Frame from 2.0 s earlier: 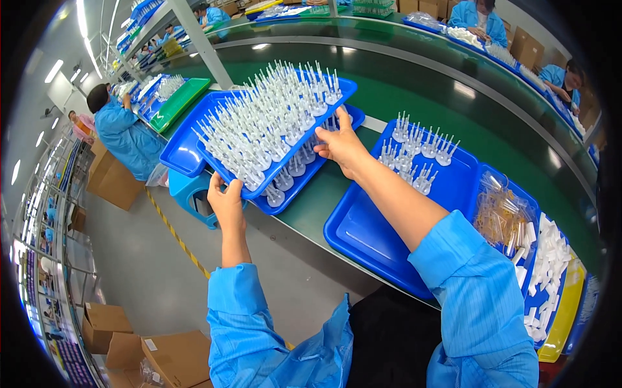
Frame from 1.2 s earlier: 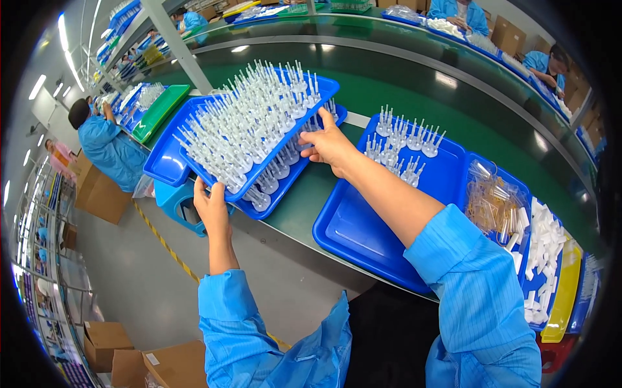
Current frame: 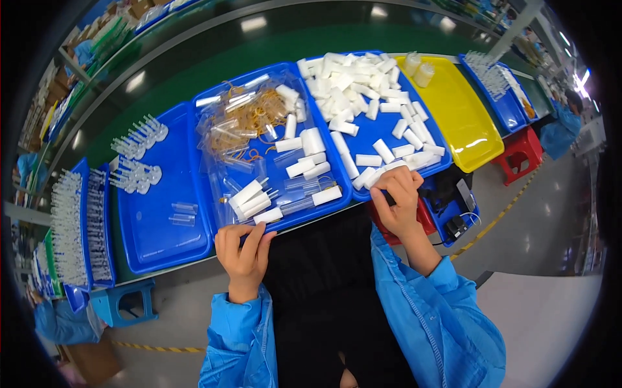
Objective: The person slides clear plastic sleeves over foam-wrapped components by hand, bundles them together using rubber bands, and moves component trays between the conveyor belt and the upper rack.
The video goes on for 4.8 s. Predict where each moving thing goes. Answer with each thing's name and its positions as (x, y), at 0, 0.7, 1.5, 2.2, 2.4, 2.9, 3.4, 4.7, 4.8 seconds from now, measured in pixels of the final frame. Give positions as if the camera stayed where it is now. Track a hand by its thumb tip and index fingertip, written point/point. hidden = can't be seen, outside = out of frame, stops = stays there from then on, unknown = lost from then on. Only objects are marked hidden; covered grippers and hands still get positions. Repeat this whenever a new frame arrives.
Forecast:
foam-wrapped pronged component: (251, 201) (256, 202) (270, 201) (265, 197) (266, 198) (283, 198) (290, 197) stops
yellow tray: (453, 110) (453, 101) (440, 99) stops
clear plastic sleeve: hidden hidden hidden (300, 188) (312, 178) (341, 171) (328, 180) (326, 184) (327, 185)
left hand: (272, 233)/(262, 225) (264, 214)/(246, 191) (280, 217)/(256, 184) (271, 216)/(251, 194) (275, 218)/(254, 195) (294, 216)/(280, 197) (301, 215)/(291, 197) (300, 215)/(294, 199) (300, 216)/(296, 200)
right hand: (372, 192)/(378, 190) (465, 137)/(471, 128) (326, 194)/(318, 176) (306, 194)/(303, 177) (313, 190)/(311, 172) (357, 163)/(350, 152) (343, 171)/(336, 160) (332, 182)/(326, 167) (330, 185)/(323, 170)

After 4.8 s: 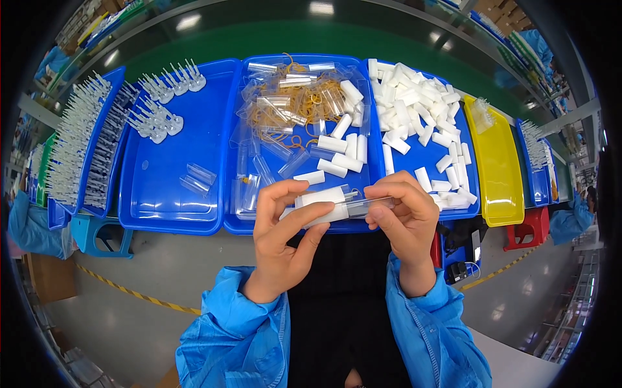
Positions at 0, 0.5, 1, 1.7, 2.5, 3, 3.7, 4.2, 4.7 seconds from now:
foam-wrapped pronged component: (324, 207) (322, 207) (319, 210) (316, 206) (317, 206) (321, 206) (346, 202) (291, 177) (298, 196)
clear plastic sleeve: (367, 206) (365, 206) (364, 207) (363, 212) (364, 206) (359, 202) (350, 206) hidden hidden
clear plastic sleeve: hidden hidden hidden hidden hidden hidden hidden (343, 198) (369, 176)
left hand: (327, 224)/(330, 208) (323, 223)/(327, 209) (323, 227)/(323, 210) (333, 223)/(323, 208) (331, 222)/(331, 205) (333, 222)/(330, 206) (352, 226)/(321, 197) (286, 199)/(268, 165) (303, 219)/(285, 183)
right hand: (370, 206)/(369, 189) (371, 201)/(366, 188) (372, 203)/(366, 189) (373, 211)/(369, 196) (369, 205)/(368, 190) (358, 206)/(359, 185) (335, 226)/(374, 179) (347, 206)/(345, 190) (362, 186)/(363, 164)

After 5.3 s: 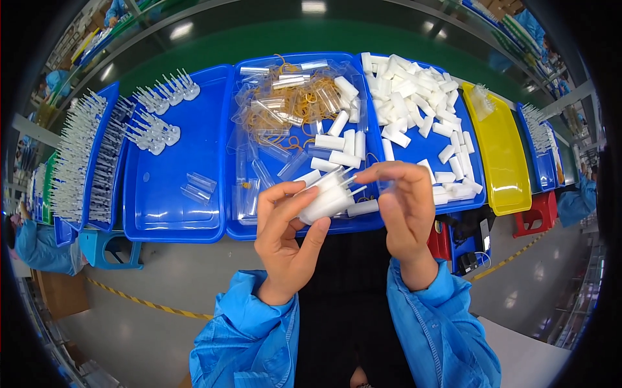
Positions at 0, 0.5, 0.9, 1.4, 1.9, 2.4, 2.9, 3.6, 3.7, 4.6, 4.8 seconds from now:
foam-wrapped pronged component: (326, 198) (330, 204) (330, 216) (322, 208) (320, 206) (326, 210) (329, 207) (336, 204) (339, 202) (312, 206) (251, 195)
clear plastic sleeve: (387, 188) (381, 217) (375, 210) (377, 217) (371, 214) (371, 212) (367, 196) (370, 187) (372, 185) (318, 210) hidden
left hand: (328, 220)/(314, 192) (339, 225)/(326, 201) (339, 238)/(329, 219) (336, 230)/(324, 214) (337, 225)/(323, 212) (339, 228)/(335, 208) (334, 223)/(335, 202) (339, 225)/(332, 207) (339, 220)/(330, 203) (327, 235)/(285, 217) (254, 214)/(214, 190)
right hand: (386, 189)/(389, 166) (368, 228)/(380, 202) (375, 220)/(379, 198) (378, 227)/(381, 202) (365, 225)/(370, 200) (366, 220)/(373, 196) (367, 204)/(382, 166) (355, 214)/(379, 161) (328, 230)/(380, 160) (305, 237)/(325, 178) (302, 189)/(304, 138)

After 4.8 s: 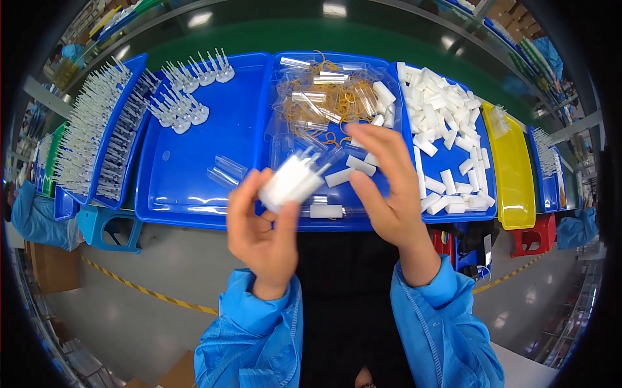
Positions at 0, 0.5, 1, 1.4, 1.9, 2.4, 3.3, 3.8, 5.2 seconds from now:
foam-wrapped pronged component: (292, 182) (281, 194) (359, 208) (368, 208) (360, 204) (363, 207) (358, 210) (362, 213) (358, 194)
clear plastic sleeve: (330, 159) (354, 173) (398, 223) (408, 237) (409, 219) (416, 211) (403, 213) (406, 211) (361, 198)
left hand: (291, 202)/(253, 172) (291, 217)/(265, 178) (367, 231)/(360, 199) (374, 229)/(373, 197) (360, 224)/(353, 198) (371, 231)/(369, 210) (371, 228)/(368, 208) (374, 229)/(377, 213) (353, 222)/(313, 190)
right hand: (346, 182)/(354, 132) (353, 184)/(355, 166) (388, 242)/(399, 213) (399, 250)/(408, 223) (418, 233)/(404, 207) (432, 212)/(430, 195) (408, 216)/(408, 201) (410, 212)/(413, 197) (342, 216)/(374, 162)

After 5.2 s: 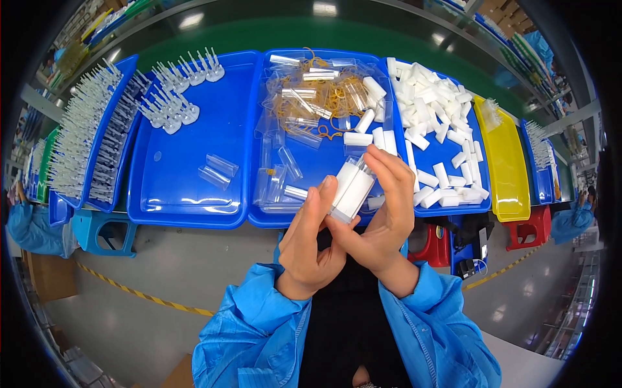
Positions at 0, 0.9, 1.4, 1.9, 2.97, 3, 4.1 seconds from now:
foam-wrapped pronged component: (351, 189) (268, 188) (344, 191) (362, 200) (354, 204) stops
clear plastic sleeve: hidden (340, 179) (398, 223) (432, 208) (403, 210) (403, 210) (392, 201)
left hand: (347, 217)/(306, 185) (281, 217)/(257, 183) (355, 220)/(344, 186) (365, 225)/(360, 199) (366, 225)/(362, 203) stops
right hand: (336, 211)/(367, 156) (336, 194)/(338, 172) (383, 242)/(394, 212) (422, 223)/(445, 174) (408, 207)/(418, 193) (406, 208)/(417, 194) (389, 198)/(403, 177)

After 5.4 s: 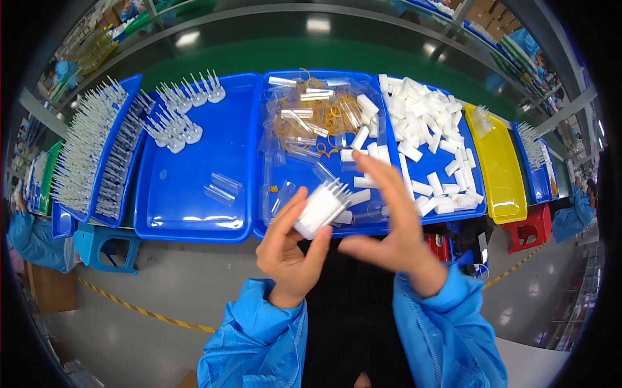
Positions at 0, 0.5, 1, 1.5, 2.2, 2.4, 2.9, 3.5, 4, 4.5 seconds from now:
foam-wrapped pronged component: (321, 209) (250, 197) (248, 204) (366, 216) (362, 191) (373, 203) (375, 217) (385, 193) (395, 206) (502, 147)
tan rubber band: hidden (321, 139) (353, 127) (367, 168) (407, 191) (370, 202) (357, 216) (379, 200) (377, 204) hidden
left hand: (332, 230)/(305, 200) (236, 212)/(229, 182) (227, 217)/(232, 183) (356, 217)/(366, 177) (346, 192)/(351, 167) (362, 203)/(364, 175) (342, 222)/(358, 181) (361, 199)/(365, 168) (353, 194)/(383, 185) (414, 248)/(421, 232)
right hand: (340, 238)/(360, 163) (324, 143)/(324, 135) (352, 119)/(355, 117) (374, 168)/(369, 151) (404, 237)/(425, 183) (369, 222)/(381, 164) (438, 214)/(415, 182) (400, 233)/(421, 179) (376, 229)/(391, 188) (496, 145)/(506, 139)

